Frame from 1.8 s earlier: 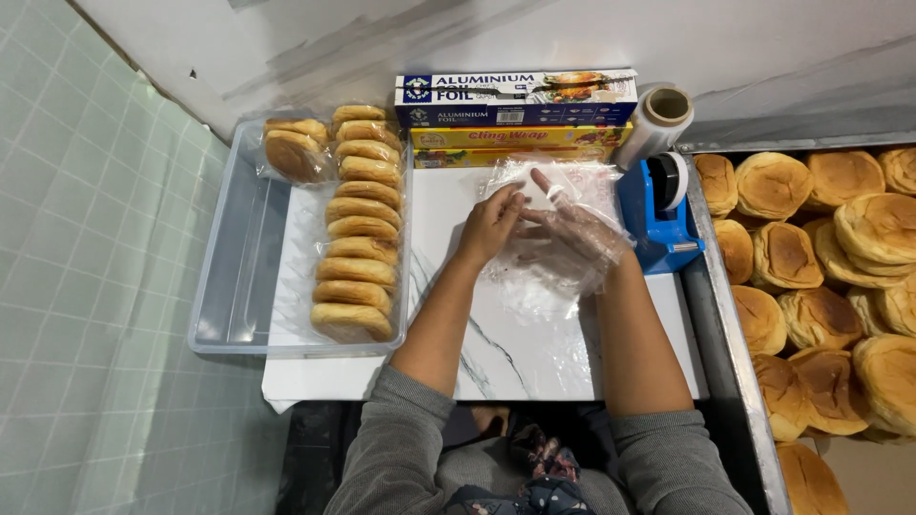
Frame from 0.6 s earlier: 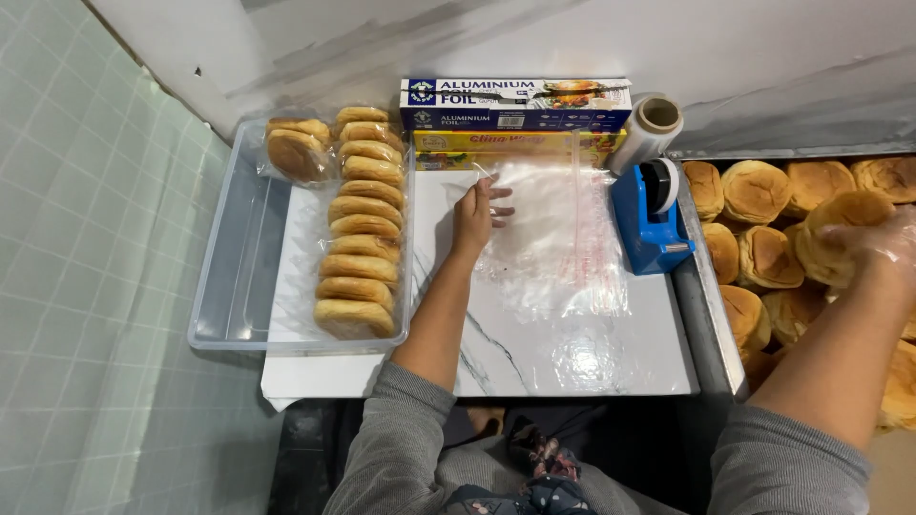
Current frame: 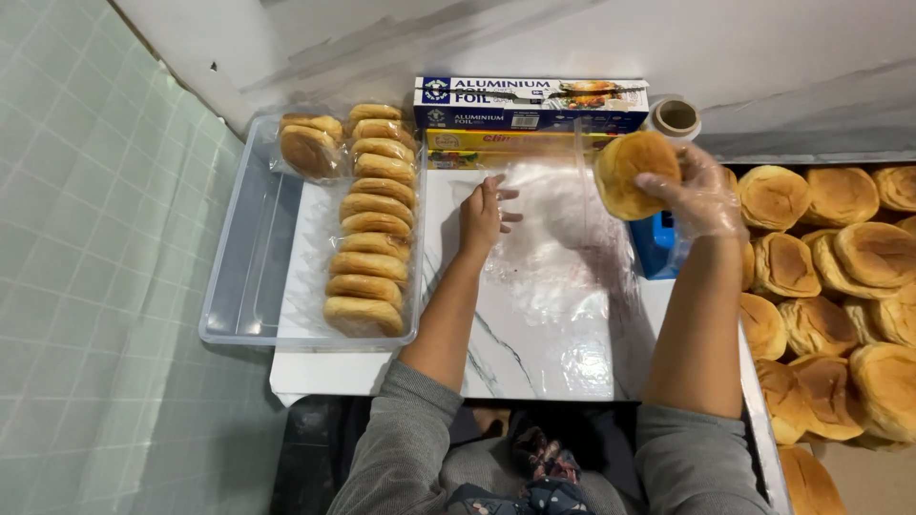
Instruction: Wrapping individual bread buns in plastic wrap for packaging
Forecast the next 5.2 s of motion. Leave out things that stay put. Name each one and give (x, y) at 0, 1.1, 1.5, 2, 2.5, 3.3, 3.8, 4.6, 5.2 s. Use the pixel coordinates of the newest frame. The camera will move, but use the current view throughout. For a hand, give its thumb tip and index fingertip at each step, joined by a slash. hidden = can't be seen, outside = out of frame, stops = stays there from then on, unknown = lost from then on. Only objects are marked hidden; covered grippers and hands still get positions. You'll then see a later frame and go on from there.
round golden bread bun: (637, 175) (571, 216) (560, 205) (547, 189) (552, 180) (530, 166) (562, 220) (552, 196) (544, 207)
clear plastic bag: (541, 207) (560, 219) (560, 214) (553, 205) (556, 196) (548, 177) (558, 214) (552, 188) (549, 205)
left hand: (488, 179)/(504, 176) (538, 204)/(521, 173) (545, 230)/(530, 183) (542, 219)/(521, 180) (541, 214)/(527, 185) (528, 197)/(510, 173) (531, 193)/(528, 176) (505, 177)/(517, 182) (509, 199)/(504, 215)
right hand: (642, 178)/(658, 147) (587, 222)/(591, 196) (570, 217)/(575, 196) (554, 212)/(569, 197) (562, 211)/(574, 193) (565, 187)/(561, 180) (591, 182)/(584, 178) (599, 180)/(599, 183) (602, 199)/(605, 207)

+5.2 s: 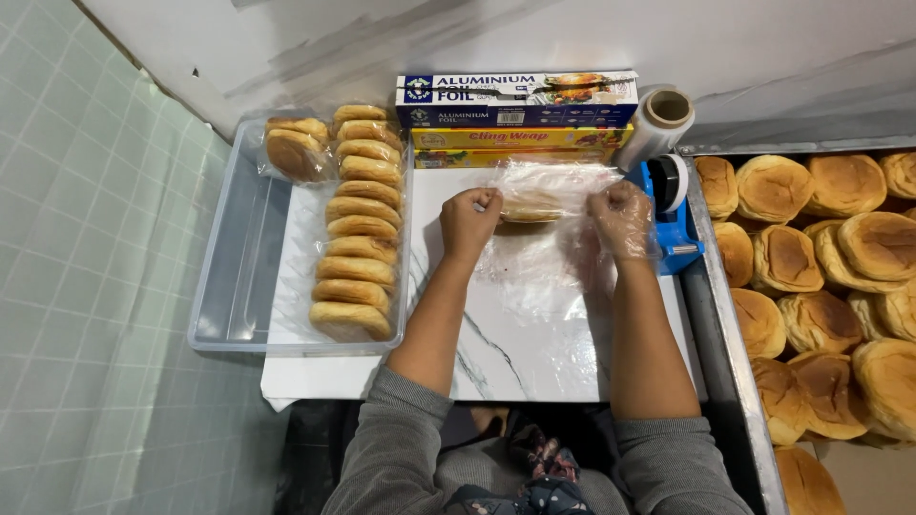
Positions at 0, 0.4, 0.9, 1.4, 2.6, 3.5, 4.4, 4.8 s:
round golden bread bun: (530, 209) (525, 211) (527, 199) (519, 206) (287, 189) (293, 158) (293, 167) (293, 167)
clear plastic bag: (540, 205) (531, 208) (524, 196) (521, 202) (282, 194) (296, 163) (292, 171) (292, 171)
left hand: (497, 200)/(493, 216) (495, 209)/(491, 220) (487, 182)/(490, 172) (514, 187)/(512, 183) (290, 202)/(291, 184) (315, 176)/(273, 130) (286, 136)/(252, 93) (544, 237)/(560, 228)
right hand: (595, 197)/(598, 205) (560, 202)/(566, 192) (538, 217)/(536, 193) (529, 229)/(530, 213) (554, 197)/(553, 194) (555, 194)/(555, 190) (612, 172)/(603, 171) (656, 173)/(624, 163)

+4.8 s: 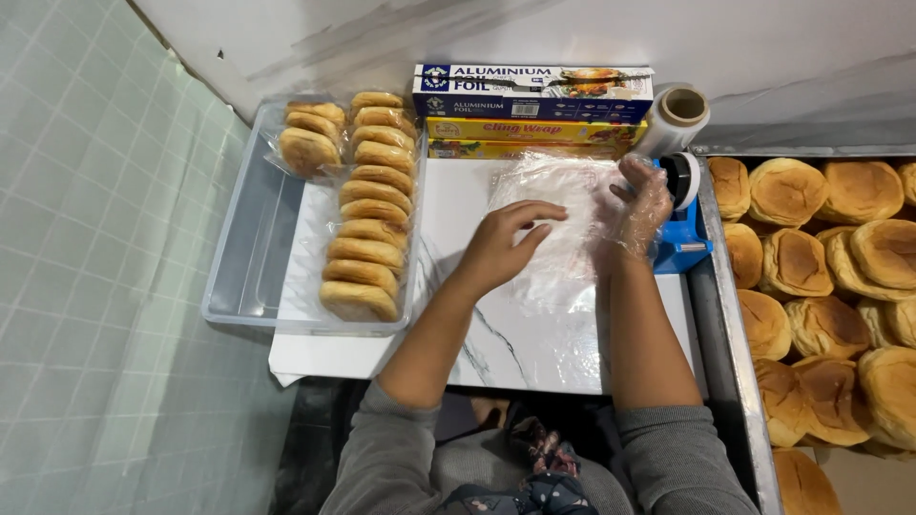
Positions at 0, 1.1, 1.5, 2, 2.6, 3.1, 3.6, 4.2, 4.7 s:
clear plastic bag: (555, 215) (555, 215) (561, 211) (567, 196) (559, 190) (557, 213) (553, 227) (550, 213) (550, 202)
left hand: (549, 226)/(566, 217) (565, 218)/(576, 203) (553, 201)/(565, 181) (515, 172)/(523, 166) (541, 198)/(533, 195) (542, 197)/(542, 188) (539, 194)/(527, 194) (534, 200)/(518, 198) (528, 195)/(518, 186)
right hand: (666, 168)/(634, 158) (665, 165)/(636, 164) (632, 161)/(612, 163) (623, 171)/(625, 175) (573, 193)/(579, 186) (576, 195)/(575, 194) (568, 193)/(584, 193) (578, 194)/(566, 193) (619, 174)/(583, 165)

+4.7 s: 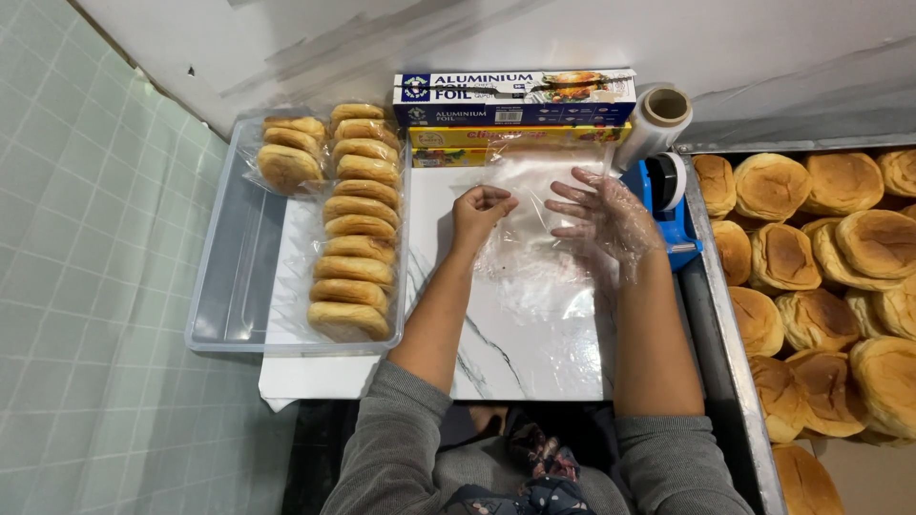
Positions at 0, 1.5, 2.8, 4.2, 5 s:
round bread bun with browned top: (876, 242) (876, 242) (876, 242) (875, 206) (551, 196)
left hand: (519, 201)/(508, 193) (537, 213)/(506, 159) (509, 192)/(519, 171) (476, 179)/(487, 160) (496, 177)/(500, 166)
right hand: (610, 178)/(573, 170) (568, 202)/(545, 158) (561, 206)/(539, 165) (856, 180)/(909, 175) (566, 196)/(576, 170)

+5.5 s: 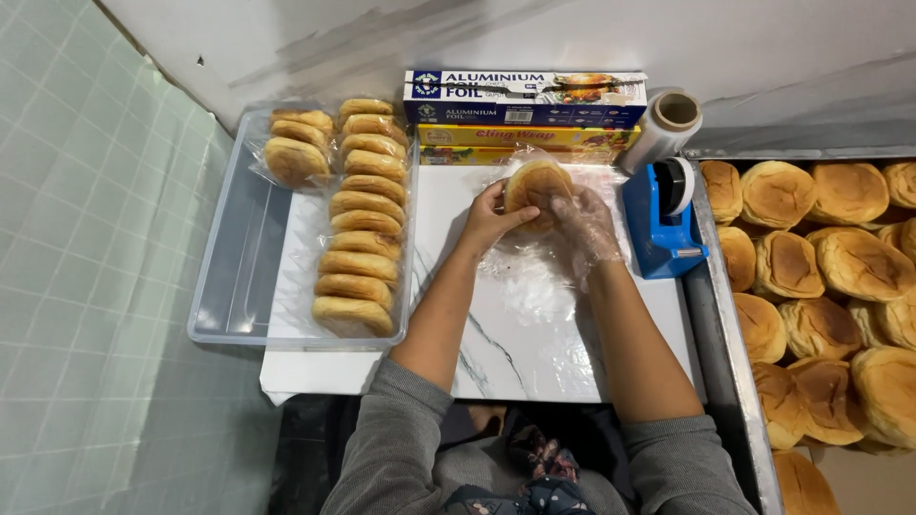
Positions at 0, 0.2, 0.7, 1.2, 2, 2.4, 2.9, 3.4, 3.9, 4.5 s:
round bread bun with browned top: (540, 193) (535, 199) (506, 176) (522, 186) (538, 213) (528, 193) (530, 206) (523, 208) (524, 199) (526, 200)
clear plastic bag: (542, 200) (542, 203) (533, 182) (549, 172) (547, 198) (540, 185) (539, 199) (524, 202) (521, 196) (530, 199)
left hand: (540, 216)/(522, 178) (542, 220)/(524, 182) (508, 181)/(494, 171) (524, 193)/(513, 176) (512, 180)/(510, 183) (502, 180)/(503, 189) (497, 191)/(494, 207) (493, 202)/(495, 213) (500, 186)/(501, 188) (528, 197)/(519, 185)
right hand: (540, 200)/(552, 184) (544, 203)/(557, 189) (580, 196)/(585, 188) (574, 191)/(563, 172) (589, 186)/(596, 185) (586, 183)/(587, 193) (586, 195)/(591, 206) (550, 210)/(547, 187) (538, 222)/(548, 186) (525, 227)/(528, 210)

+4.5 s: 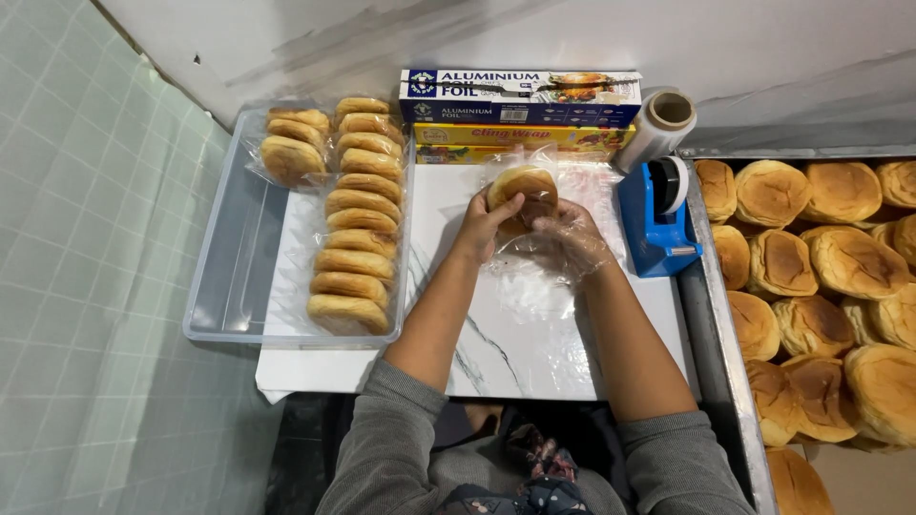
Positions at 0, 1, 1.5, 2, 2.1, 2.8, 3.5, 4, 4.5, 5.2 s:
round bread bun with browned top: (522, 199) (264, 178) (299, 177) (296, 166) (298, 167) (287, 173) stops
clear plastic bag: (527, 197) (269, 179) (301, 181) (298, 170) (300, 172) (285, 176) stops
left hand: (525, 195)/(516, 184) (263, 200)/(262, 172) (296, 192)/(303, 171) (315, 193)/(267, 122) (316, 190)/(273, 113) (340, 201)/(354, 144) (569, 245)/(565, 208) (549, 226)/(555, 206) (547, 214)/(555, 200) (530, 216)/(531, 185)
right hand: (522, 226)/(525, 209) (556, 195)/(563, 200) (556, 192)/(559, 195) (556, 190)/(559, 193) (555, 191)/(558, 193) (630, 175)/(620, 179) (631, 178)/(620, 180) (624, 178)/(614, 178) (592, 178)/(596, 176) (582, 190)/(597, 187)

